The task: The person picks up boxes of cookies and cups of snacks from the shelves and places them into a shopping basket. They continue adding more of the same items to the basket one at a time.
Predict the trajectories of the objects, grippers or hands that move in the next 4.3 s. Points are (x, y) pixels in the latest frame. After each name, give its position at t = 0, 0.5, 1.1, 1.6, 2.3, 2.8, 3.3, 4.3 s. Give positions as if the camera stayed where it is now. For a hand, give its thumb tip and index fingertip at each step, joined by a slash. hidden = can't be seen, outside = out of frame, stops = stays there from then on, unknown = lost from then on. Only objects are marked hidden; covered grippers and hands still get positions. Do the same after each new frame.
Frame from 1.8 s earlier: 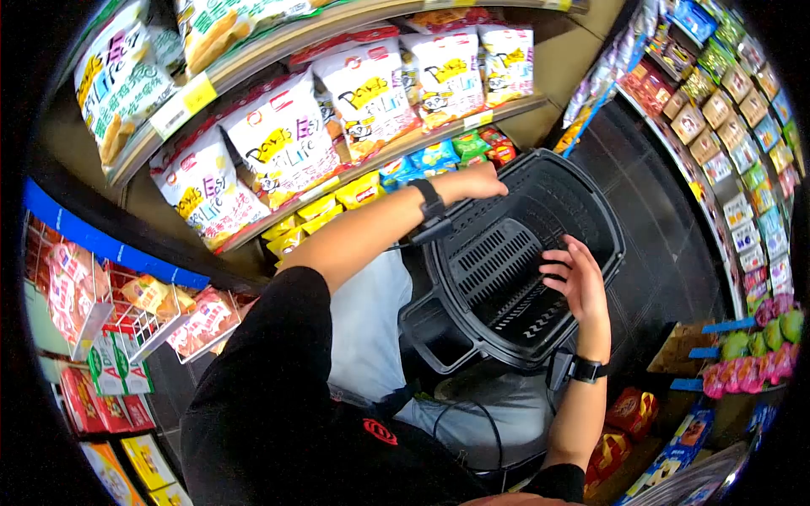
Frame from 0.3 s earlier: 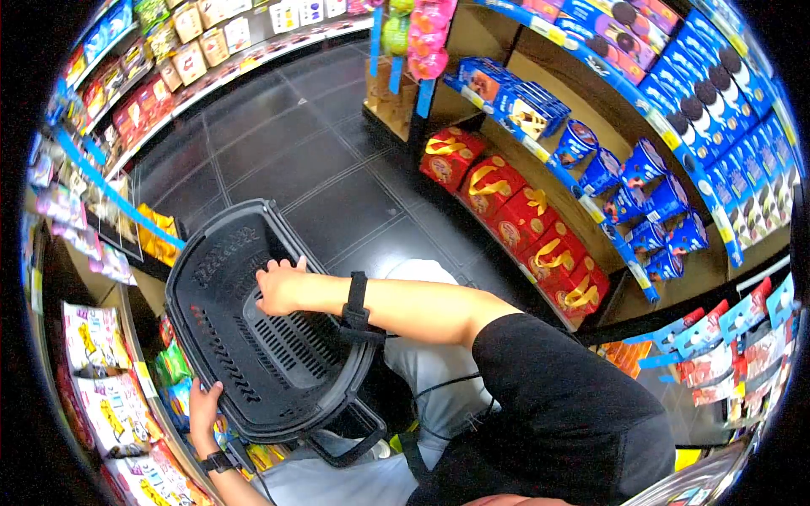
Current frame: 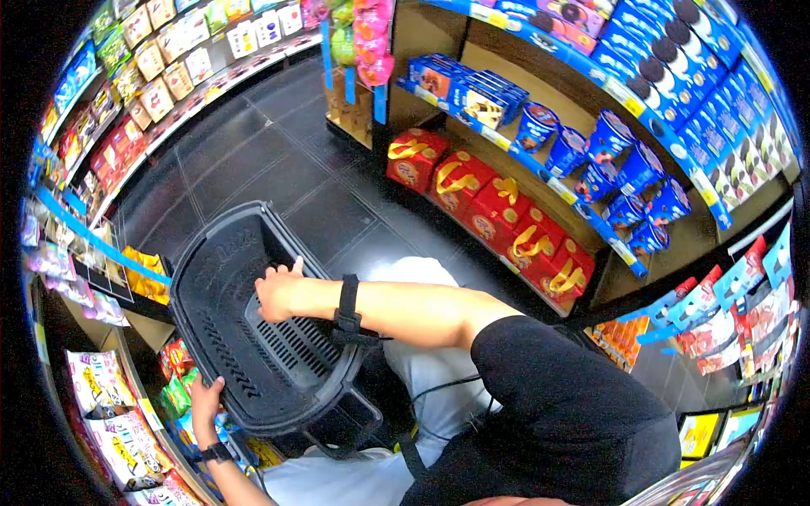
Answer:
dark gray shopping basket: (268, 323) (330, 256) (389, 253) (406, 244) (408, 239) (395, 233) stops
left hand: (220, 375)/(211, 365) (280, 292)/(269, 291) (328, 263)/(317, 272) (344, 262)/(340, 272) (344, 195)/(329, 189) (334, 181)/(324, 177) (352, 179)/(348, 170) (363, 176)/(364, 169)
right hand: (266, 306)/(266, 285) (366, 246)/(373, 226) (385, 192)/(386, 174) (515, 184)/(511, 160) (414, 158)/(416, 149) (426, 158)/(429, 150) (466, 136)/(472, 125) (475, 100)/(484, 82)

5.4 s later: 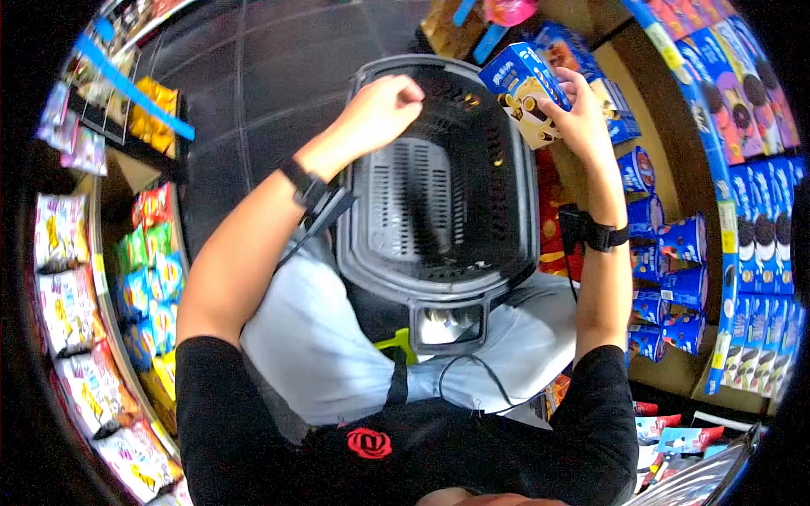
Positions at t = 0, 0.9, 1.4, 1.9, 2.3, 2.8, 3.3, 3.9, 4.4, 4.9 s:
pair of blue and cream Oreo boxes: (525, 95) (406, 230) (395, 234) stops
pair of blue and cream Oreo boxes: (613, 109) (613, 109) (613, 109) (613, 109) (613, 109) (606, 105) (605, 104) (595, 98) (462, 155) (438, 230)
left hand: (417, 105)/(417, 95) (419, 111)/(415, 103) (411, 108)/(409, 107) (424, 113)/(423, 101) (425, 118)/(428, 105) (431, 117)/(431, 106) (425, 119)/(427, 105) (424, 118)/(424, 105) (436, 155)/(454, 102) (415, 202)/(441, 174)
right hand: (538, 96)/(557, 69) (411, 236)/(403, 212) (404, 234)/(395, 213) (414, 178)/(419, 153) (574, 88)/(583, 83) (598, 101)/(626, 99) (602, 106)/(626, 99) (603, 102)/(621, 94) (481, 167)/(488, 144) (453, 243)/(469, 220)

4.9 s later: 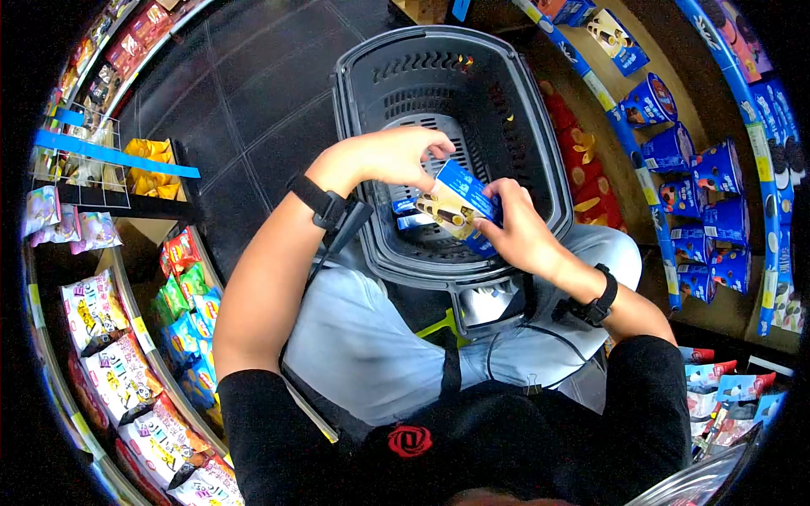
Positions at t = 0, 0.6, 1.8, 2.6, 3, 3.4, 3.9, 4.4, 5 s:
pair of blue and cream Oreo boxes: (461, 207) (459, 128) (440, 136) (428, 174) (434, 179) (437, 184) (421, 190) stops
left hand: (428, 186)/(448, 148) (447, 102)/(425, 96) (442, 135)/(429, 100) (424, 176)/(435, 147) (426, 190)/(430, 168) (427, 188)/(433, 170) (448, 165)/(444, 147) (491, 114)/(492, 99) (449, 110)/(451, 90)
right hand: (479, 219)/(490, 191) (481, 124)/(481, 115) (517, 92)/(535, 79) (546, 101)/(551, 88) (537, 99)/(544, 85) (535, 100)/(544, 84) (538, 100)/(548, 77) (535, 101)/(549, 75) (541, 69)/(555, 52)

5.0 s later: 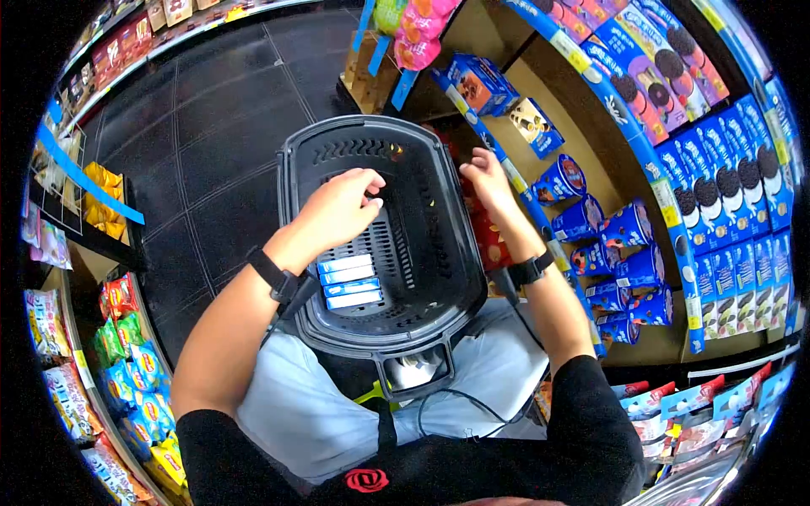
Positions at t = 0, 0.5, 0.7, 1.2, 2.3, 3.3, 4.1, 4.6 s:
stack of blue and brown Oreo boxes: (478, 85) (478, 84) (479, 85) (479, 86) (496, 110) (397, 183) (404, 194) (384, 203)
left hand: (376, 202)/(379, 183) (361, 203)/(362, 182) (363, 202)/(364, 183) (373, 202)/(375, 184) (375, 206)/(376, 187) (388, 168)/(403, 168) (405, 184)/(400, 176) (397, 192)/(353, 168)
right hand: (460, 161)/(474, 145) (479, 93)/(507, 80) (476, 90)/(519, 76) (474, 91)/(513, 72) (513, 125)/(536, 110) (419, 219)/(429, 183) (429, 214)/(423, 196) (450, 197)/(460, 175)

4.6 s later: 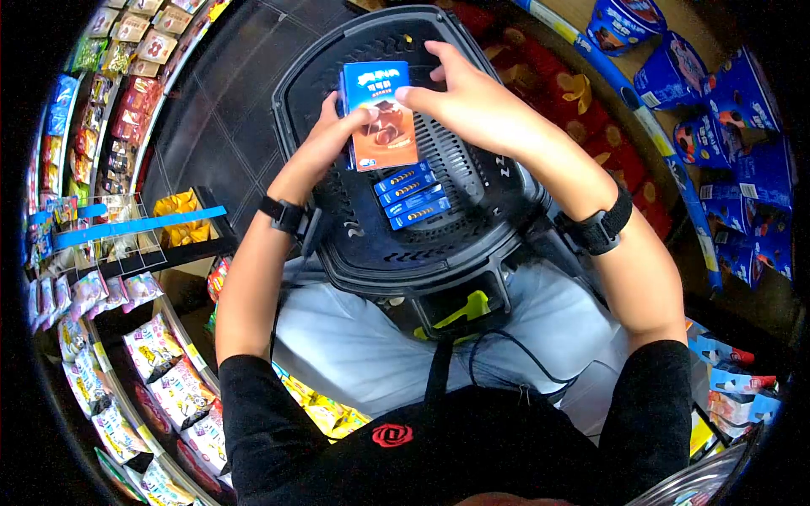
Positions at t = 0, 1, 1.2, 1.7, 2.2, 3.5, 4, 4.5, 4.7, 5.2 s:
stack of blue and brown Oreo boxes: (380, 115) (389, 146) (392, 150) (402, 153) (394, 159) stops
single blue and cream Oreo box: outside outside outside outside outside outside outside (335, 80) (340, 128) (328, 109)
left hand: (370, 103)/(338, 92) (404, 165)/(411, 122) (401, 168)/(403, 126) (397, 170)/(397, 126) (396, 117)/(394, 94) (317, 149)/(314, 122) (326, 151)/(317, 119) (337, 148)/(326, 106) (337, 132)/(342, 111) (316, 130)/(304, 105)
right hand: (397, 93)/(439, 46) (423, 72)/(458, 24) (423, 70)/(457, 22) (421, 70)/(454, 22) (416, 74)/(449, 23) outside outside (392, 98)/(371, 90) (372, 163)/(355, 151) (369, 151)/(384, 114)

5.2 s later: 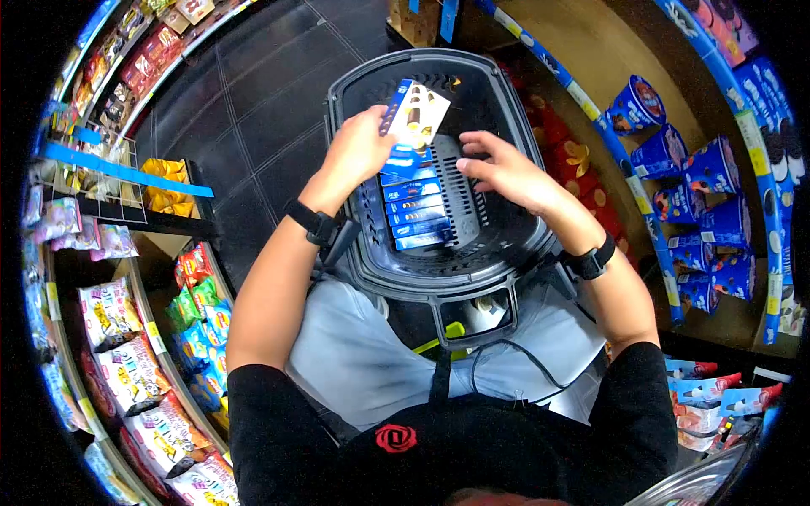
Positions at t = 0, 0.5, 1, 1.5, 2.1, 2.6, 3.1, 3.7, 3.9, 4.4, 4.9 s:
single blue and cream Oreo box: (414, 116) (437, 120) (424, 138) (419, 145) (419, 144) (419, 144) (419, 144) (419, 144) (419, 144) (419, 144) hidden
blue mini Oreo cup: (634, 106) (634, 106) (634, 106) (634, 106) (634, 106) (634, 106) (629, 105) (623, 79) (551, 79) (461, 164) (452, 177)
left hand: (392, 131)/(384, 105) (415, 124)/(415, 111) (407, 132)/(406, 129) (402, 146)/(399, 144) (455, 119)/(455, 103) (444, 134)/(450, 113) (419, 140)/(424, 117) (424, 147)/(431, 124) (434, 152)/(436, 108) (459, 196)/(459, 109) (466, 179)/(466, 138)
right hand: (456, 160)/(460, 137) (515, 116)/(515, 103) (521, 116)/(519, 103) (518, 106)/(518, 95) (522, 115)/(523, 106) (574, 115)/(580, 102) (623, 78)/(656, 78) (619, 67)/(648, 55) (550, 71)/(571, 45) (456, 184)/(467, 127) (467, 156)/(475, 123)

